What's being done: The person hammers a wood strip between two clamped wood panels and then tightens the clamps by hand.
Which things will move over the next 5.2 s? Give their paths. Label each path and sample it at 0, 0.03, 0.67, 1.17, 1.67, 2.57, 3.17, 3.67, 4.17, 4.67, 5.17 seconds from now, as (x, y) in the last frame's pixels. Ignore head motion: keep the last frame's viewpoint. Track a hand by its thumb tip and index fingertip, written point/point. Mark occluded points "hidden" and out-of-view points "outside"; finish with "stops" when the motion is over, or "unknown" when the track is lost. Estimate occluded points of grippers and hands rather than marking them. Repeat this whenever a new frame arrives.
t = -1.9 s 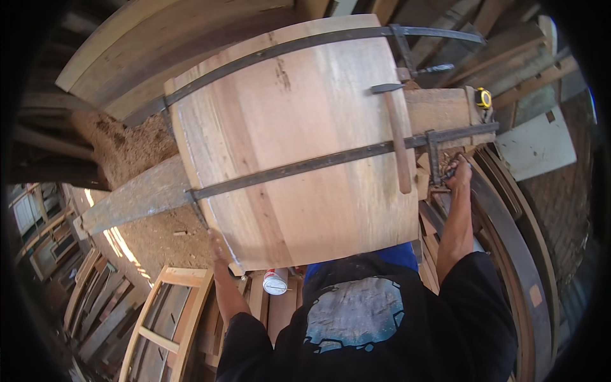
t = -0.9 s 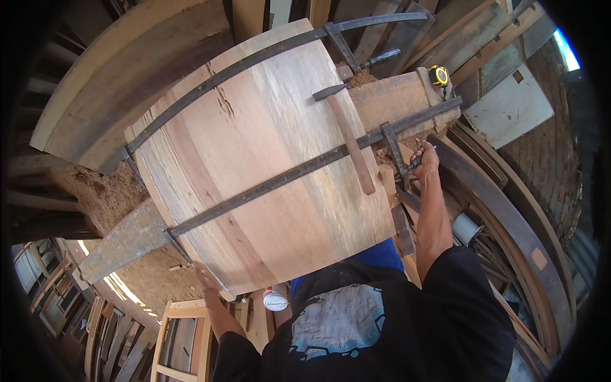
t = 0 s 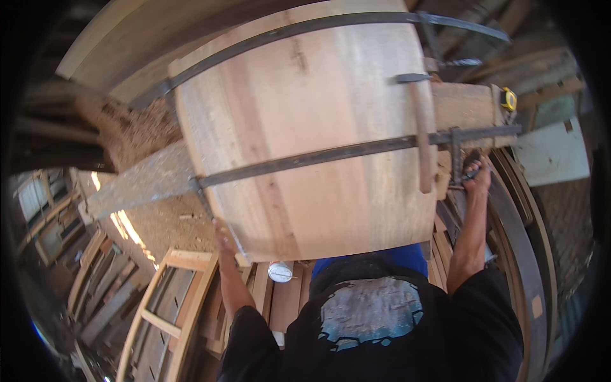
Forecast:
hammer with wooden handle: (422, 132) (422, 132) (422, 132) (422, 132) (422, 132) (286, 262) (270, 290) (267, 269) (291, 234) (268, 269) (299, 228)
long metal bar clamp: (358, 151) (356, 148) (342, 149) (351, 153) (347, 146) (332, 140) stops
left hand: (214, 222)/(227, 217) (212, 223)/(225, 217) (208, 229)/(220, 222) (212, 232)/(225, 220) (222, 233)/(242, 224) (234, 226)/(253, 220) (233, 224)/(255, 217) (231, 226)/(252, 219) (249, 223)/(256, 217) (235, 218)/(251, 214) (244, 229)/(254, 224)
right hand: (482, 155)/(480, 163) (481, 154)/(480, 162) (486, 155)/(477, 150) (486, 151)/(484, 159) (481, 145)/(488, 149) (315, 270)/(318, 257) (286, 288)/(292, 274) (287, 279)/(295, 264) (310, 254)/(317, 251) (291, 278)/(295, 266) (317, 251)/(328, 241)

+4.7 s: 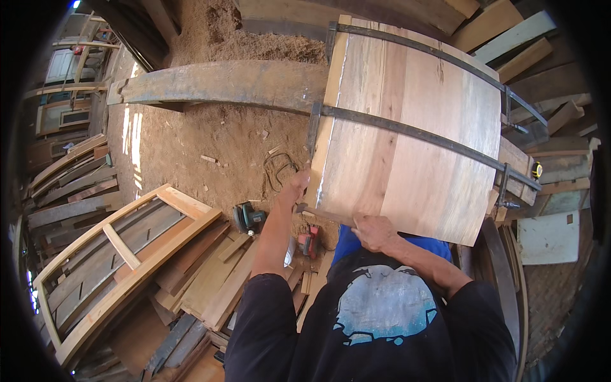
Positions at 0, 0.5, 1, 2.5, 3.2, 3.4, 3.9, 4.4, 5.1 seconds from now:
hammer with wooden handle: (331, 217) (378, 191) (385, 193) (385, 193) (369, 173) (348, 163) (346, 161) (348, 165) (350, 150)
left hand: (307, 162)/(317, 170) (321, 171)/(323, 177) (307, 175)/(309, 183) (290, 116)/(300, 121) (321, 190)/(319, 190) (324, 186)/(322, 188) (325, 185)/(323, 188) (325, 185)/(325, 187) (327, 190)/(324, 191)
right hand: (351, 234)/(359, 224) (387, 216)/(395, 214) (492, 208)/(497, 208) (459, 200)/(462, 192) (385, 207)/(389, 190) (369, 188)/(374, 176) (368, 181)/(376, 170) (370, 183)/(380, 174) (377, 176)/(386, 167)

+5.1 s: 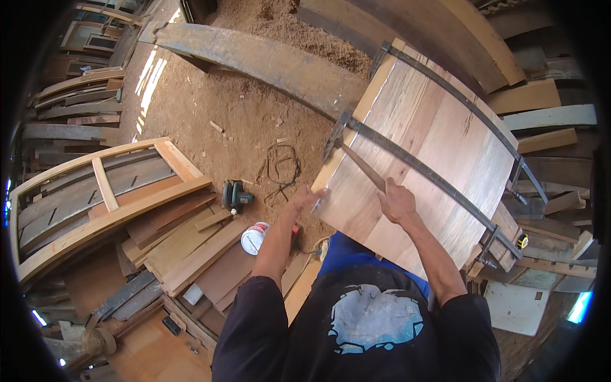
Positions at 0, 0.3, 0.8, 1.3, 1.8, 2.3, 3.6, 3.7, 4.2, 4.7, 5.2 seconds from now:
hammer with wooden handle: (364, 167) (361, 185) (361, 187) (391, 209) (388, 213) stops
long metal bar clamp: (437, 180) (437, 180) (437, 180) (437, 180) (430, 187) (452, 208) (428, 201) (425, 200) (453, 213) (429, 208) (422, 201)
left hand: (327, 196)/(324, 196) (328, 191)/(324, 192) (325, 193)/(324, 192) (320, 192)/(321, 187) (317, 196)/(316, 192) (279, 192)/(280, 181) (282, 189)/(282, 186) (284, 192)/(285, 189) (278, 190)/(279, 178) (282, 192)/(284, 185) (286, 194)/(287, 190)
right hand: (380, 199)/(391, 195) (369, 206)/(377, 199) (376, 213)/(385, 211) (401, 238)/(410, 230) (480, 263)/(482, 267) (488, 269)/(485, 261) (484, 270)/(479, 273) (480, 265)/(478, 267) (488, 274)/(487, 269) stops

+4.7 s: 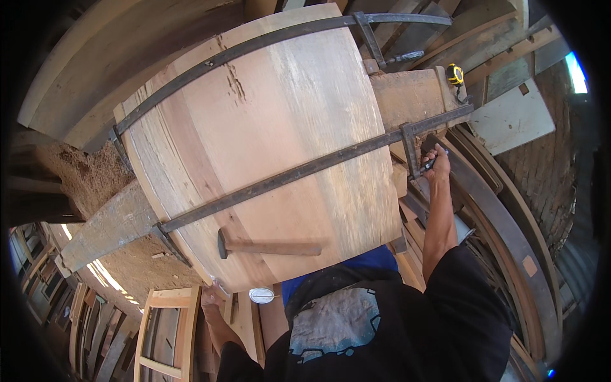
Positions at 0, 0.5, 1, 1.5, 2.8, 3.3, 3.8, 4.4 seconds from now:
long metal bar clamp: (315, 166) (303, 168) (301, 167) (306, 157) (312, 166) (306, 172) (307, 174) (304, 167)
left hand: (214, 282)/(211, 274) (217, 281)/(216, 276) (219, 278)/(219, 275) (222, 276)/(223, 272) (216, 284)/(213, 274) (216, 284)/(216, 278) (221, 283)/(220, 275) (224, 279)/(223, 274)

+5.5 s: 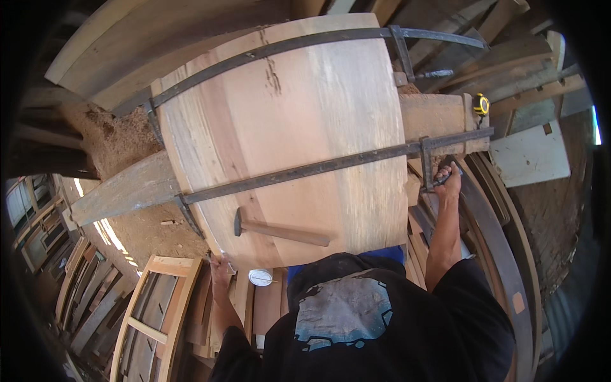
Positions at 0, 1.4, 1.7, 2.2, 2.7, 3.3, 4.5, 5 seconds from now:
hammer with wooden handle: (281, 232) (281, 232) (281, 232) (274, 227) (198, 123) (194, 132) (187, 111) (196, 70)
long metal bar clamp: (334, 163) (328, 171) (318, 178) stops
left hand: (225, 255)/(222, 249) (171, 60)/(168, 55) (180, 58)/(176, 71) (186, 49)/(181, 65) (188, 45)/(185, 59) (184, 44)/(183, 62) (180, 40)/(190, 59) (154, 58)/(179, 60)
right hand: (454, 162)/(452, 169) (438, 181)/(433, 187) (399, 191)/(409, 183) (295, 235)/(296, 221) (216, 145)/(211, 120) (218, 138)/(215, 123) (215, 123)/(201, 101) (211, 98)/(203, 67)

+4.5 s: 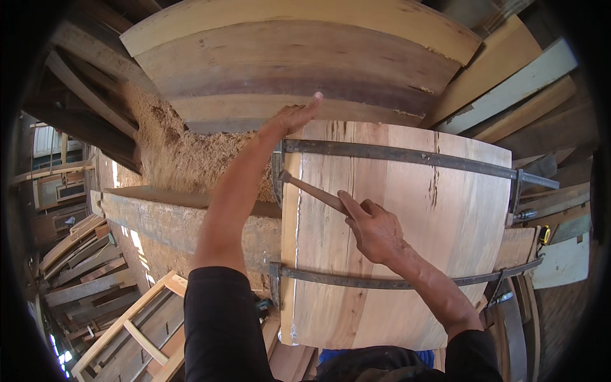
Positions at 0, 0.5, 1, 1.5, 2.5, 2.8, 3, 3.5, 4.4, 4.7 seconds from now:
hammer with wooden handle: (323, 196) (354, 156) (335, 140) (332, 125) (347, 180) (355, 201) (341, 200) (385, 249) stops
left hand: (321, 96)/(314, 118) (277, 99)/(302, 114) (307, 149)/(297, 133) (308, 151)/(309, 137) (305, 147)/(306, 139) (290, 134)/(304, 138) (294, 135)/(311, 140) (336, 105)/(327, 105) (300, 123)/(289, 119) (290, 123)/(280, 122)
right hand: (356, 224)/(346, 193) (367, 200)/(370, 161) (351, 182)/(348, 145) (345, 183)/(346, 145) (368, 215)/(365, 183) (360, 229)/(358, 197) (366, 231)/(362, 204) (433, 251)/(434, 233) (530, 184)/(525, 186) (524, 179)/(522, 185)

